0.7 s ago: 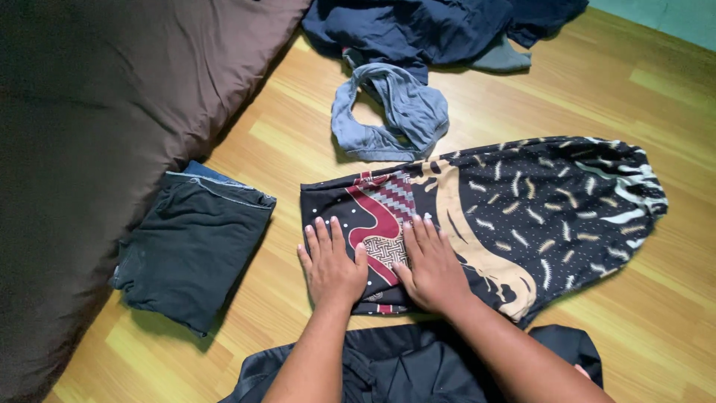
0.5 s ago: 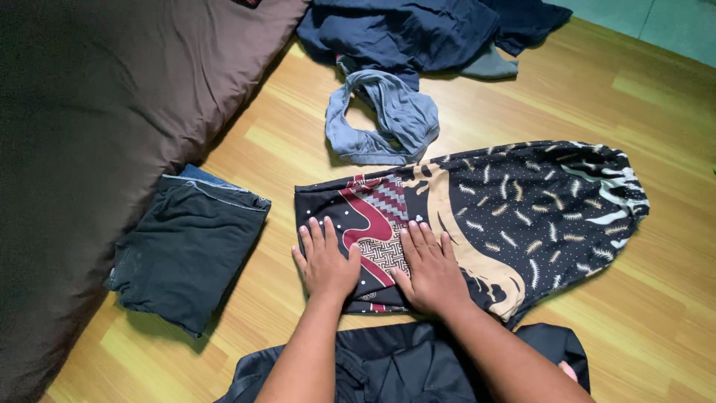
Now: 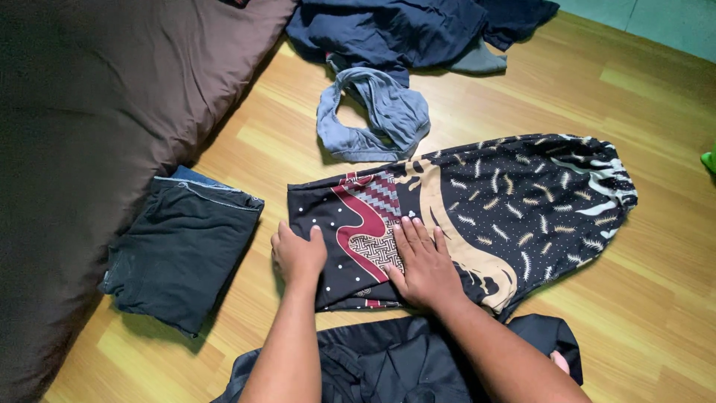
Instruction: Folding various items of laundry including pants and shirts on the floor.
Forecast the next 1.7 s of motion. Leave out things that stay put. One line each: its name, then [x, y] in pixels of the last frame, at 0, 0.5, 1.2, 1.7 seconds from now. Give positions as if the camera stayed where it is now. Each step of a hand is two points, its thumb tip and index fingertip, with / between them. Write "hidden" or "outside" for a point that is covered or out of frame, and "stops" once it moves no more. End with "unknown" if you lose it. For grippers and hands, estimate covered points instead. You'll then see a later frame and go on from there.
left hand: [317, 230]/[280, 220] [308, 227]/[304, 236] [313, 205]/[316, 198] [412, 220]/[399, 182]
right hand: [388, 265]/[399, 227] [389, 265]/[401, 226] [347, 277]/[345, 239] [447, 206]/[406, 201]

